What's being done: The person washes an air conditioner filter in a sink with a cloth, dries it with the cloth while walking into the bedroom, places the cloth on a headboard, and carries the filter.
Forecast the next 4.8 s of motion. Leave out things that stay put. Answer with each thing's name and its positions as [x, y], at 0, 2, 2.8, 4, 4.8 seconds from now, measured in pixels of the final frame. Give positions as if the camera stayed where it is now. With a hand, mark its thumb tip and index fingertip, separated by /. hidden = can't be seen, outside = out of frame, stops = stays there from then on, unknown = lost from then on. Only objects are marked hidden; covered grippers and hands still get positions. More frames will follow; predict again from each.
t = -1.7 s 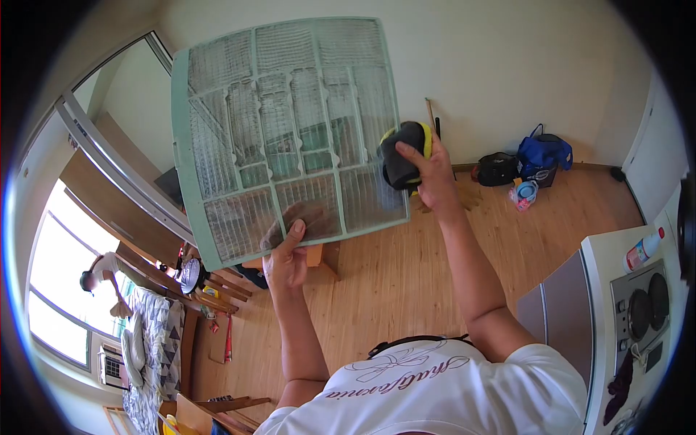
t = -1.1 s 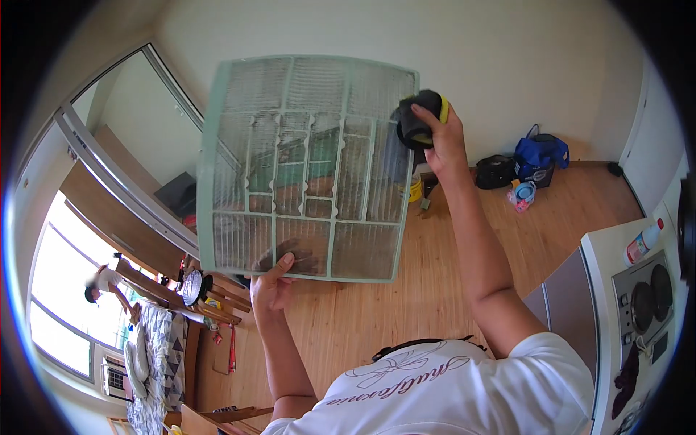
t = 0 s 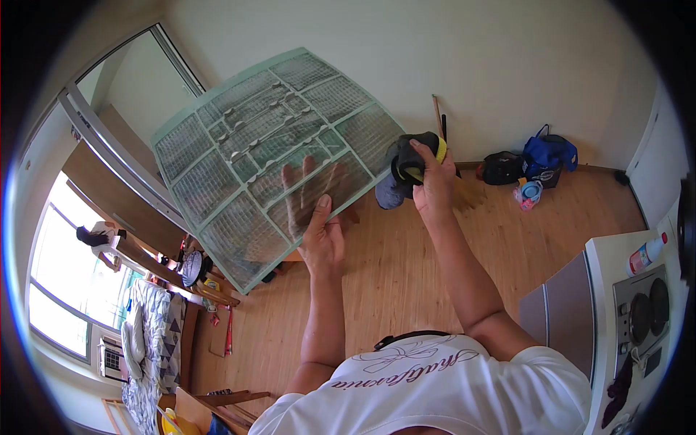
pale green mesh air conditioner filter: [272, 158] [278, 174] [270, 164] [289, 153] [302, 151]
yellow and dark gray cloth: [411, 163] [395, 229] [417, 178] [402, 198] [399, 150]
left hand: [329, 198]/[290, 171] [310, 214]/[276, 188] [339, 226]/[300, 190] [320, 209]/[300, 181] [327, 232]/[308, 195]
right hand: [419, 139]/[427, 134] [427, 197]/[400, 188] [427, 158]/[420, 152] [428, 175]/[408, 161] [424, 127]/[426, 118]

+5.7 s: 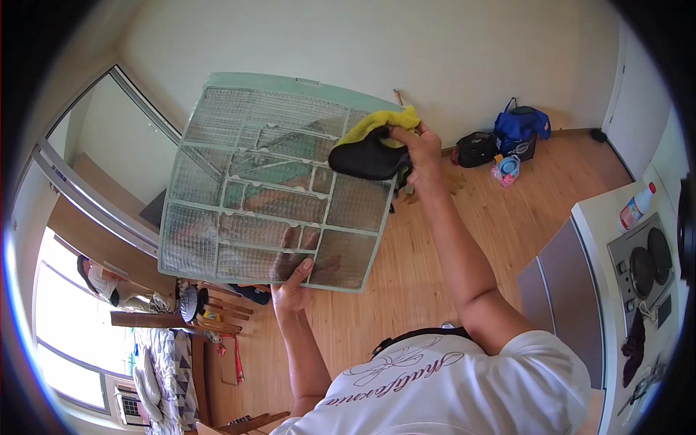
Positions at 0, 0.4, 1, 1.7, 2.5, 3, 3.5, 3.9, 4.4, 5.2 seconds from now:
pale green mesh air conditioner filter: [281, 179] [301, 189] [294, 198] [331, 239] [333, 274] [298, 269] [283, 267] [255, 218] [254, 207] [320, 215]
yellow and dark gray cloth: [373, 147] [395, 137] [367, 198] [388, 152] [329, 222] [320, 227] [374, 210] [337, 228] [323, 241] [278, 243]
left hand: [314, 262]/[290, 227] [300, 254]/[287, 236] [310, 252]/[291, 231] [235, 254]/[221, 245] [276, 214]/[281, 210] [229, 225]/[232, 222] [193, 231]/[195, 226] [226, 236]/[228, 227] [242, 246]/[245, 229] [231, 233]/[245, 202]
right hand: [389, 128]/[394, 114] [414, 115]/[412, 109] [379, 182]/[380, 163] [398, 118]/[400, 119] [329, 213]/[319, 191] [314, 227]/[307, 205] [373, 209]/[361, 195] [358, 236]/[340, 228] [328, 239]/[320, 216] [275, 256]/[244, 243]

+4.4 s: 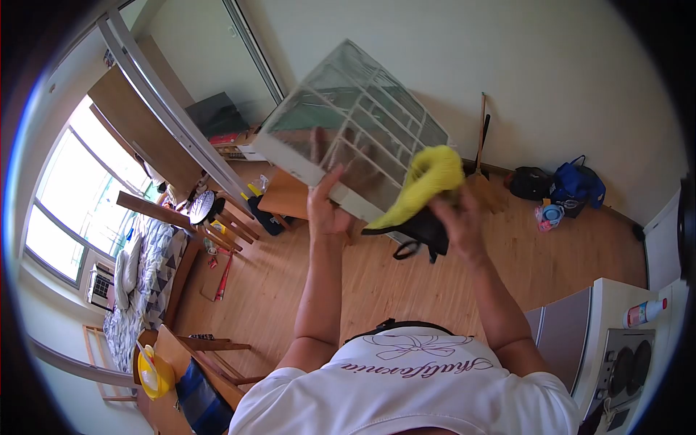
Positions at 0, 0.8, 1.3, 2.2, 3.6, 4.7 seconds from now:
pale green mesh air conditioner filter: [359, 136] [429, 176] [393, 179] [392, 214] [365, 214] [351, 221]
yellow and dark gray cloth: [421, 201] [380, 182] [434, 116] [456, 116] [408, 141] [387, 182]
left hand: [330, 169]/[336, 154] [328, 150]/[356, 127] [321, 164]/[342, 151] [349, 180]/[354, 177] [304, 175]/[310, 181] [359, 168]/[355, 170]
right hand: [427, 202]/[428, 177] [368, 193]/[346, 166] [439, 106]/[445, 74] [472, 88]/[474, 72] [428, 123]/[424, 114] [396, 164]/[392, 145]

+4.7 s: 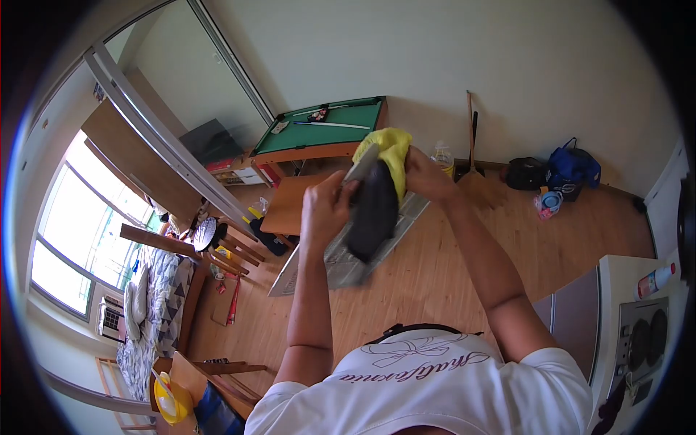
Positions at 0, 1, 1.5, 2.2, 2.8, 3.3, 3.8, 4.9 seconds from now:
pale green mesh air conditioner filter: [348, 231] [348, 252] [330, 248] [321, 254] [265, 203] [250, 179] [230, 151] [296, 119]
yellow and dark gray cloth: [378, 190] [384, 178] [373, 186] [406, 179] [420, 200] [405, 187] [358, 227] [367, 191]
left hand: [350, 180]/[347, 182] [333, 190]/[328, 195] [282, 209]/[283, 215] [224, 232]/[230, 229] [178, 239]/[186, 231] [174, 250]/[178, 240] [194, 257]/[195, 248] [327, 199]/[324, 187]
right hand: [385, 172]/[379, 154] [375, 163]/[366, 152] [375, 163]/[360, 145] [397, 146]/[384, 148] [418, 182]/[410, 177] [403, 200]/[396, 188] [347, 225]/[328, 210] [357, 187]/[345, 190]

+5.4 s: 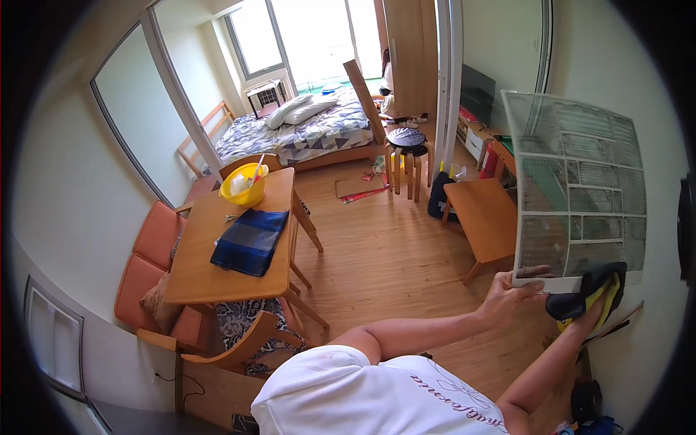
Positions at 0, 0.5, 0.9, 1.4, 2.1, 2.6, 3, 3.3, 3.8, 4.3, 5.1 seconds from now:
pale green mesh air conditioner filter: [580, 194] [575, 202] [543, 226] [569, 249] [570, 241] [553, 212] [568, 231] [575, 243] [584, 278] [585, 295] [574, 308]
yellow and dark gray cloth: [589, 294] [602, 303] [578, 294] [557, 286] [546, 301] [567, 310] [602, 328] [601, 347] [606, 348] [626, 358] outside
left hand: [540, 282]/[546, 266] [528, 275]/[527, 258] [535, 298]/[554, 244] [538, 293]/[560, 259] [541, 281]/[569, 234] [517, 287]/[523, 273] [503, 263]/[503, 264] [516, 254]/[521, 208] [533, 278]/[554, 234] [536, 274]/[563, 247] [568, 296]/[572, 294]
right hand: [600, 282]/[597, 269] [612, 288]/[614, 274] [590, 281]/[590, 267] [558, 289]/[556, 277] [544, 311]/[541, 303] [579, 289]/[582, 283] [617, 311]/[620, 306] [607, 331]/[619, 327] [610, 335]/[619, 330] [637, 340]/[648, 338] outside

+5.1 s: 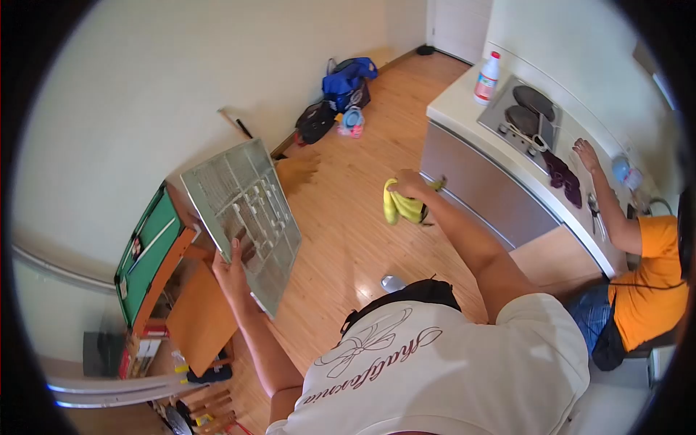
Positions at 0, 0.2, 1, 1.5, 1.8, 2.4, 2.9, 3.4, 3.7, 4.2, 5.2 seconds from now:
pale green mesh air conditioner filter: [248, 221] [286, 177] [283, 181] [273, 188] [247, 232] [193, 431] outside outside hidden hidden hidden
yellow and dark gray cloth: [405, 203] [386, 193] [325, 198] [316, 196] [293, 228] [237, 420] outside outside outside hidden hidden
dark purple cloth: [562, 177] [562, 177] hidden hidden [423, 65] outside outside outside outside hidden hidden
left hand: [240, 237]/[236, 229] [279, 202]/[278, 190] [311, 198]/[284, 186] [297, 199]/[270, 195] [275, 238]/[245, 241] [218, 421]/[207, 422] outside outside unknown
right hand: [387, 186]/[396, 179] [377, 190]/[379, 176] [524, 146]/[528, 142] [484, 108]/[487, 103] [426, 67]/[428, 59] [249, 428]/[216, 427] outside outside outside unknown

